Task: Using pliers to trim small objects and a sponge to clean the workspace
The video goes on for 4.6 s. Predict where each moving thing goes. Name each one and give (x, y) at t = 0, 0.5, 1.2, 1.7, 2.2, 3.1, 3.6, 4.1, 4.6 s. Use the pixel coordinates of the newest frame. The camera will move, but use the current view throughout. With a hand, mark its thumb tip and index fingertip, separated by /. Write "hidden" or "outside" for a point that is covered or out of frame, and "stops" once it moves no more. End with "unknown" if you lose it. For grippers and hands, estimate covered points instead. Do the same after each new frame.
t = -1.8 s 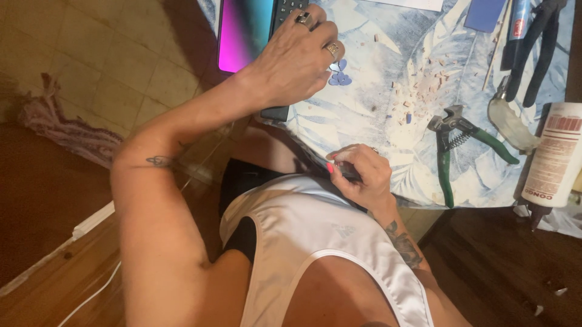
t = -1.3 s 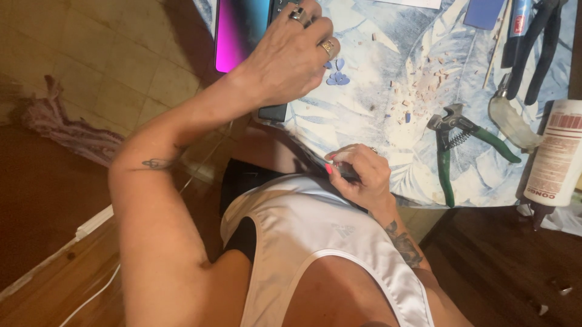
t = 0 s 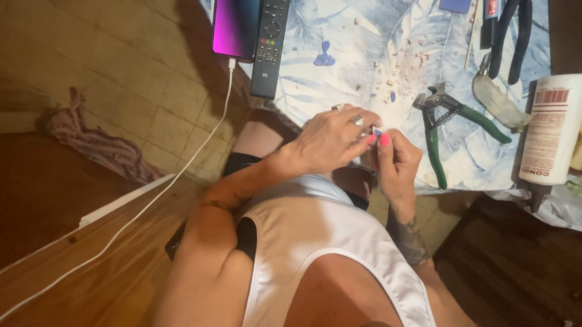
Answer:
small blue tile piece: (376, 134) (356, 92) (328, 34) (327, 35) (327, 35) hidden hidden (355, 129) (377, 132)
left hand: (370, 139)/(379, 122) (345, 119)/(344, 116) (346, 116)/(345, 115) (345, 115)/(342, 117) (347, 114)/(343, 115) (346, 114)/(342, 116) (348, 120)/(345, 119) (350, 128)/(352, 123) (373, 131)/(375, 129)
right hand: (383, 135)/(372, 150) (359, 92)/(355, 90) (332, 34)/(327, 26) (330, 37)/(325, 31) (332, 36)/(323, 30) (333, 39)/(326, 27) (380, 90)/(383, 92) (355, 135)/(363, 124) (376, 133)/(382, 131)

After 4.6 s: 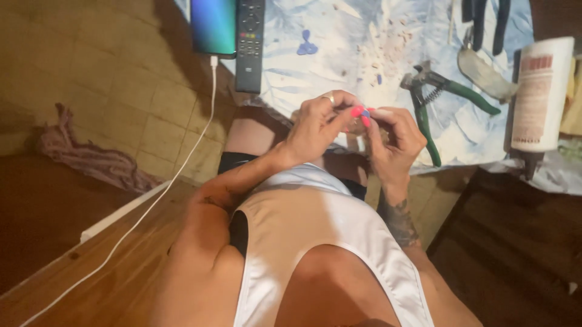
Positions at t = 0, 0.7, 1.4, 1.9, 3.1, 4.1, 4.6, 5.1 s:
green-handled nipper pliers: (432, 89) (432, 89) (432, 89) (440, 91) (468, 73) (444, 24) (441, 28) (439, 29)
small blue tile piece: (366, 114) (376, 113) (376, 110) (369, 117) hidden (448, 0) (433, 10) (434, 11)
left hand: (361, 113)/(364, 110) (367, 108)/(374, 114) (373, 105)/(374, 113) (364, 111)/(359, 128) (435, 33)/(411, 48) outside/(418, 16) outside/(410, 14) outside/(411, 18)
right hand: (365, 114)/(371, 112) (375, 115)/(382, 112) (393, 115)/(400, 112) (439, 119)/(449, 127) (469, 98)/(462, 83) (467, 57)/(461, 23) (464, 57)/(458, 29) (459, 51)/(458, 36)

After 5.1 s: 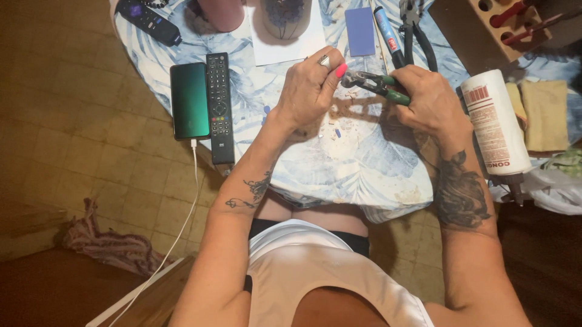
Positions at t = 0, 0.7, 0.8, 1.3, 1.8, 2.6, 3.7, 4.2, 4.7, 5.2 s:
right hand: (396, 97)/(392, 85) (399, 103)/(391, 88) (396, 100)/(394, 91) (397, 93)/(402, 96) (400, 97)/(388, 78) (400, 98)/(392, 86) (399, 101)/(387, 77) (397, 101)/(386, 80) (396, 101)/(387, 83) (399, 102)/(388, 88)

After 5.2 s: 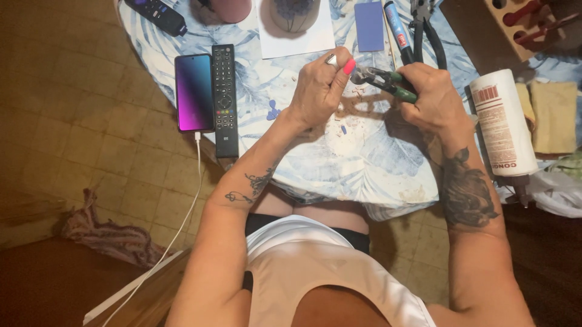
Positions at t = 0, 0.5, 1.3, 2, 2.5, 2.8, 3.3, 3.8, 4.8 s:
left hand: (348, 63)/(341, 79) (348, 63)/(337, 81) (348, 63)/(336, 83) (347, 66)/(337, 90) (350, 67)/(335, 80) stops
right hand: (408, 99)/(397, 84) (406, 100)/(394, 79) (405, 100)/(393, 78) (403, 91)/(403, 95) (400, 100)/(393, 81) (393, 97)/(394, 81) (396, 97)/(395, 83) (403, 101)/(397, 86) (386, 93)/(389, 79)

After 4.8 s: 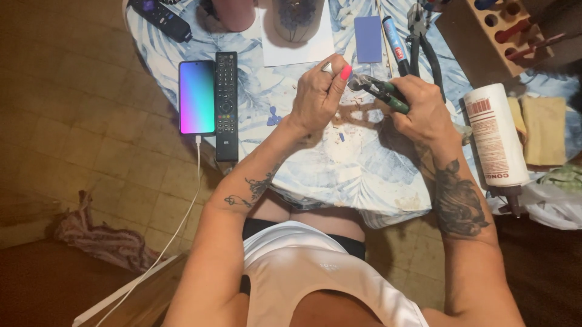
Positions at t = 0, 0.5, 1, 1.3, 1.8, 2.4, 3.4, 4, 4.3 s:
green-handled nipper pliers: (380, 90) (381, 90) (380, 91) (381, 92) (381, 92) (382, 91) (410, 98) (402, 82) (378, 82)
small blue tile piece: hidden hidden hidden hidden hidden hidden (376, 98) (352, 82) (346, 69)
left hand: (345, 69)/(335, 87) (347, 70)/(328, 96) (347, 73)/(329, 92) (347, 72)/(330, 90) (348, 71)/(330, 91) (346, 72)/(331, 91) (374, 91)/(365, 115) (349, 72)/(336, 104) (336, 67)/(335, 87)
right hand: (383, 103)/(387, 89) (386, 103)/(391, 95) (395, 108)/(388, 93) (397, 105)/(392, 99) (400, 107)/(390, 90) (405, 106)/(401, 101) (379, 97)/(382, 90) (399, 103)/(399, 76) (396, 105)/(392, 79)

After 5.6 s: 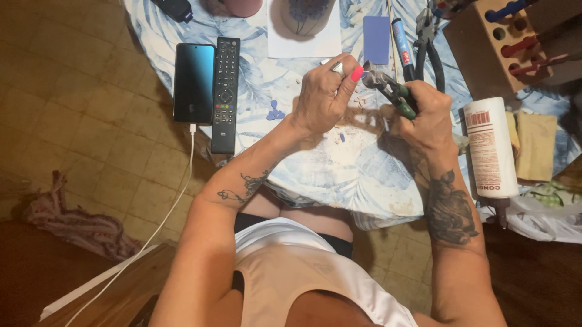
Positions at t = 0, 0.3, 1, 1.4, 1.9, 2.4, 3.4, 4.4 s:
green-handled nipper pliers: (389, 89) (390, 89) (390, 93) (391, 92) (390, 119) (383, 148) (378, 136) (377, 133)
small blue tile piece: (365, 74) (365, 76) (366, 80) (365, 80) (358, 78) (315, 85) (256, 94) (269, 97)
left hand: (356, 69)/(338, 91) (357, 72)/(337, 94) (359, 74)/(338, 96) (357, 73)/(335, 96) (353, 69)/(330, 89) (308, 86)/(293, 92) (252, 95)/(250, 78) (263, 96)/(262, 86)
right hand: (386, 101)/(404, 103) (400, 109)/(397, 88) (398, 112)/(400, 93) (384, 105)/(399, 101) (384, 142)/(404, 110) (374, 164)/(406, 133) (369, 151)/(400, 123) (370, 148)/(400, 121)

